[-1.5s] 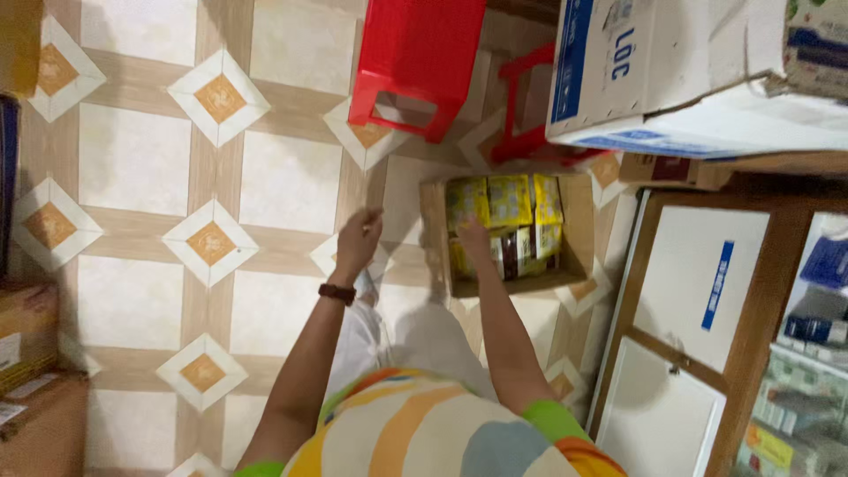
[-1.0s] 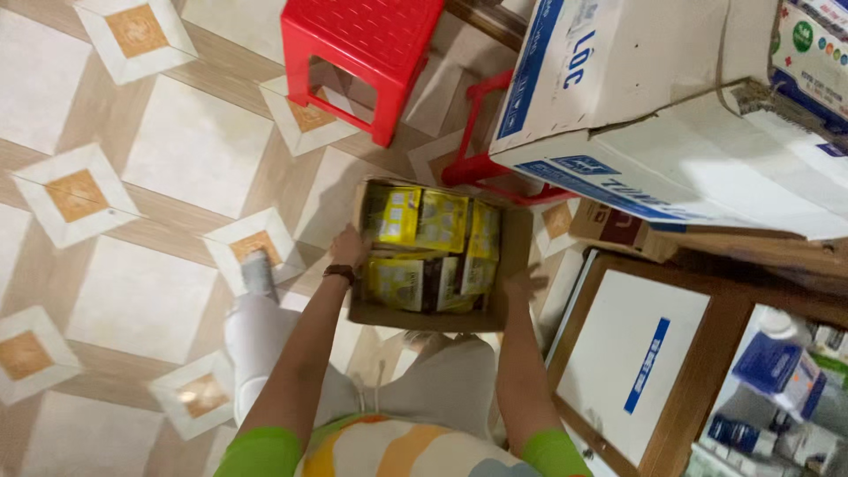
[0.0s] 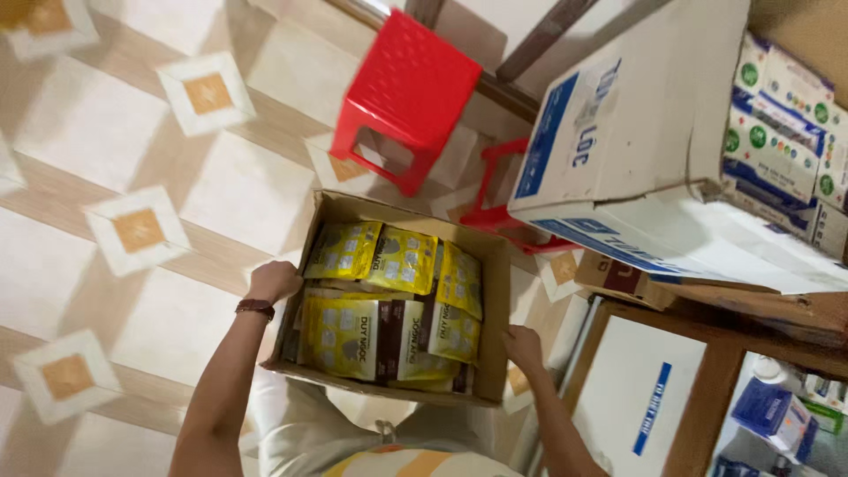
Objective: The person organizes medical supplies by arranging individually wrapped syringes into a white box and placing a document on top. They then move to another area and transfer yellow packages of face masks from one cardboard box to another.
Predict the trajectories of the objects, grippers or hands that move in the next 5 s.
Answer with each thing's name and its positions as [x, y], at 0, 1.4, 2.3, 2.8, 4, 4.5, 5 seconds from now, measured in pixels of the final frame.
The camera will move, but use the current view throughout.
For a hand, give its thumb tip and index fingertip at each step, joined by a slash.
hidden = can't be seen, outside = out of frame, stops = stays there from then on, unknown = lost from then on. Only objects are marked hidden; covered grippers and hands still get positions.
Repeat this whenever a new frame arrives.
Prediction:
large brown cardboard carton: [395, 302] outside outside stops
left hand: [297, 279]/[292, 283] outside outside outside outside outside outside
right hand: [498, 329]/[504, 334] [574, 71]/[585, 90] outside outside outside outside outside

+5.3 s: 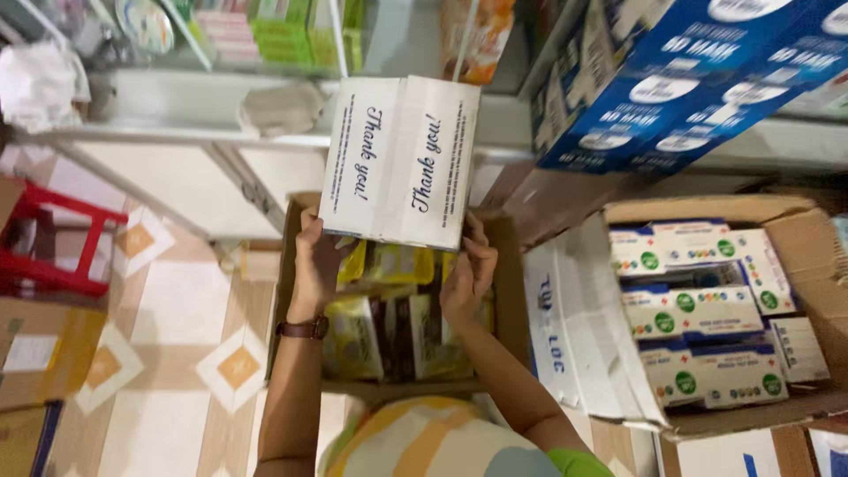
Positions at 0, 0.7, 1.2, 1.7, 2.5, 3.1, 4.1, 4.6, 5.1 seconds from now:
large brown cardboard carton: [398, 305] [398, 305] [398, 305] [396, 283] [412, 292] [450, 302] [458, 313] stops
blue and white 5D mask box: [399, 166] [391, 247] [387, 248] [376, 251] [376, 251] [376, 251] [444, 248] [459, 265] [444, 261]
left hand: [317, 222]/[331, 204] [328, 296]/[323, 265] [323, 298]/[318, 276] [332, 313]/[317, 292] [439, 377]/[436, 372] [491, 411]/[482, 405] [458, 316]/[421, 292] [487, 331]/[431, 317] [376, 314]/[385, 306]
right hand: [462, 253]/[462, 244] [435, 295]/[442, 273] [454, 282]/[459, 266] [515, 315]/[531, 295] [533, 316]/[542, 303] [567, 346]/[582, 301] [491, 295]/[496, 267] [545, 309]/[543, 292] [553, 305]/[540, 301]

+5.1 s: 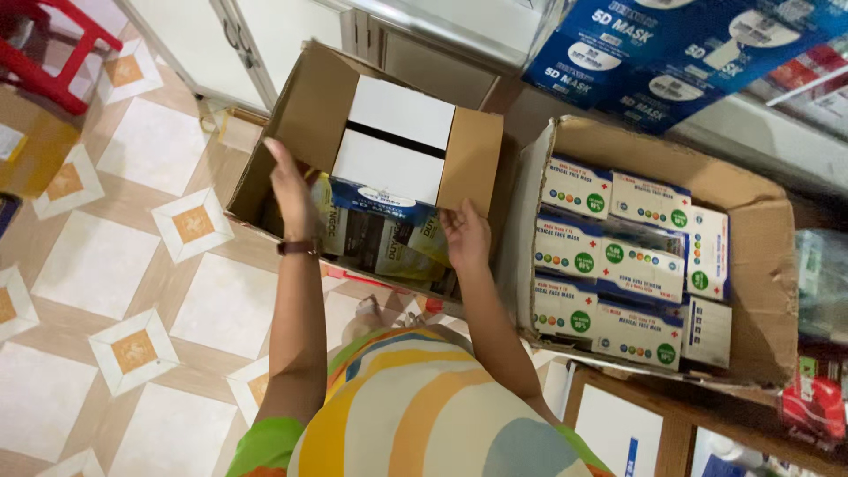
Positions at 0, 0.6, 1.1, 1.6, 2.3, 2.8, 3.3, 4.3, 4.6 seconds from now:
blue and white 5D mask box: [392, 148] [393, 146] [385, 156] [380, 162] [468, 163] [695, 156] [631, 186] [615, 182] [615, 182]
left hand: [281, 142]/[303, 150] [383, 152]/[376, 128] [380, 225]/[374, 206] [384, 219]/[376, 193] [432, 93]/[455, 41] [530, 142]/[546, 111] [564, 213]/[550, 203] [441, 177]/[440, 167] [448, 211]/[444, 191]
right hand: [469, 198]/[460, 194] [468, 197]/[457, 204] [468, 193]/[456, 195] [468, 195]/[452, 183] [586, 228]/[564, 203] [700, 292]/[694, 269] [610, 280]/[606, 265] [495, 259]/[477, 248] [478, 260]/[470, 253]

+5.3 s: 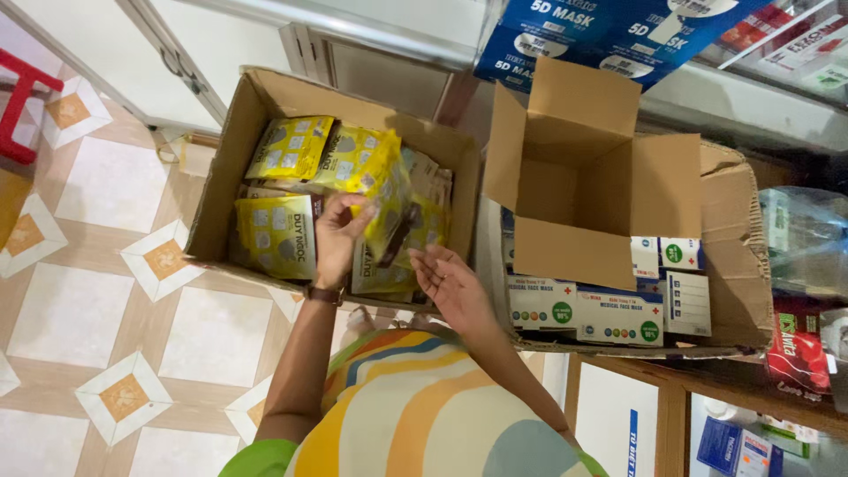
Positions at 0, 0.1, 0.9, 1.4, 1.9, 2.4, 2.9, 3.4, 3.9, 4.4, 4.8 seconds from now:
yellow face mask pack: [388, 212] [378, 210] [385, 245] [561, 163] [603, 165] [562, 176] [545, 187] [557, 188] stops
yellow face mask pack: [424, 228] [424, 228] [424, 228] [424, 228] [424, 228] [424, 228] [424, 228] [424, 228] [416, 232] [425, 203] [371, 161]
left hand: [372, 212]/[366, 202] [356, 219]/[344, 209] [333, 235]/[316, 245] [482, 165]/[494, 119] [495, 200]/[490, 164] [496, 199]/[495, 161] [489, 200]/[486, 162] [454, 186]/[448, 156] [405, 235]/[379, 204] [405, 212]/[401, 203] [357, 189]/[355, 180]
right hand: [442, 263]/[432, 250] [436, 260]/[424, 246] [489, 228]/[471, 217] [622, 188]/[630, 157] [640, 195]/[641, 185] [588, 200]/[595, 162] [584, 205]/[586, 176] [551, 209]/[548, 193] [533, 224]/[534, 206] [523, 231]/[525, 211] [522, 230]/[523, 211]

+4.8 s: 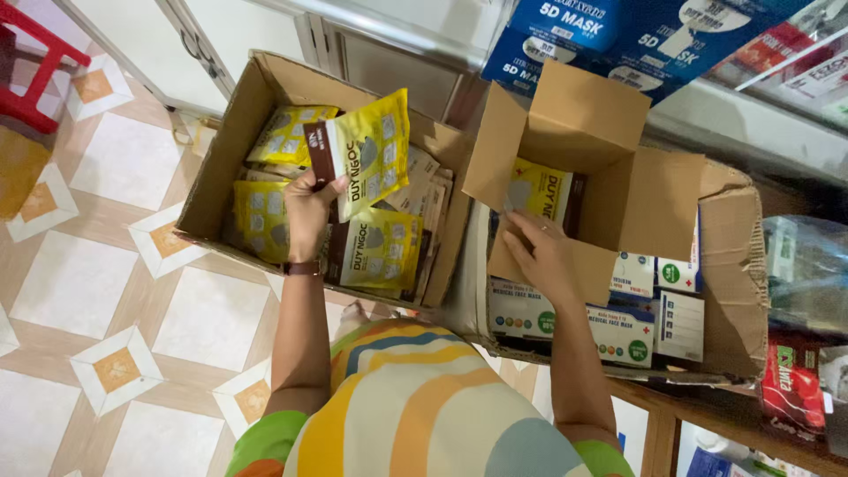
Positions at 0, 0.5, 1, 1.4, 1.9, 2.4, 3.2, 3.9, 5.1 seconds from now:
yellow face mask pack: [360, 152] [416, 245] [556, 187] [612, 165] [552, 190] [546, 190] [549, 191] stops
yellow face mask pack: [376, 249] [376, 249] [376, 249] [376, 249] [376, 249] [376, 249] [376, 249] [386, 250] [385, 175]
left hand: [346, 179]/[344, 170] [383, 183]/[390, 175] [509, 135]/[521, 119] [485, 181]/[497, 144] [481, 194]/[481, 146] [477, 195]/[477, 152] [416, 168]/[408, 135] [383, 219]/[390, 207] [348, 205]/[345, 210]
right hand: [507, 235]/[511, 215] [500, 242]/[563, 200] [558, 215]/[582, 202] [633, 205]/[643, 188] [583, 214]/[579, 190] [563, 206]/[548, 182] [546, 222]/[543, 196] [450, 260]/[444, 248] [474, 246]/[465, 229]

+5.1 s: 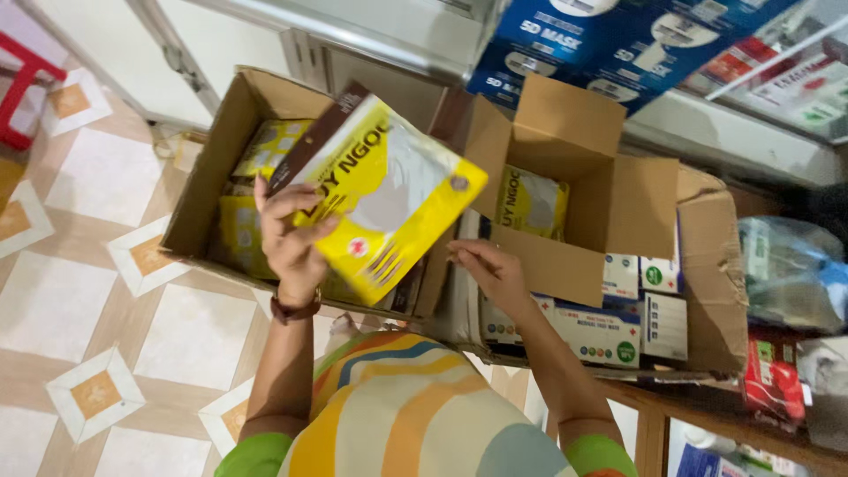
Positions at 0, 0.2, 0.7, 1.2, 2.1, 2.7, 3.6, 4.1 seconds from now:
yellow face mask pack: [375, 192] [435, 231] [550, 218] [559, 186] [530, 197] stops
yellow face mask pack: [269, 146] [269, 146] [269, 146] [269, 146] [269, 146] [269, 146] [298, 148] [298, 129]
left hand: [339, 222]/[336, 227] [381, 230]/[365, 231] [462, 201]/[460, 172] [460, 221]/[462, 184] [458, 221]/[462, 183] [361, 183]/[350, 161] [310, 162]/[310, 156] [253, 180]/[268, 161]
right hand: [464, 257]/[454, 241] [491, 256]/[522, 199] [588, 225]/[590, 211] [563, 211]/[568, 206] [522, 228]/[514, 222] [502, 243]/[511, 222] [497, 244]/[497, 227] [496, 246]/[497, 229]

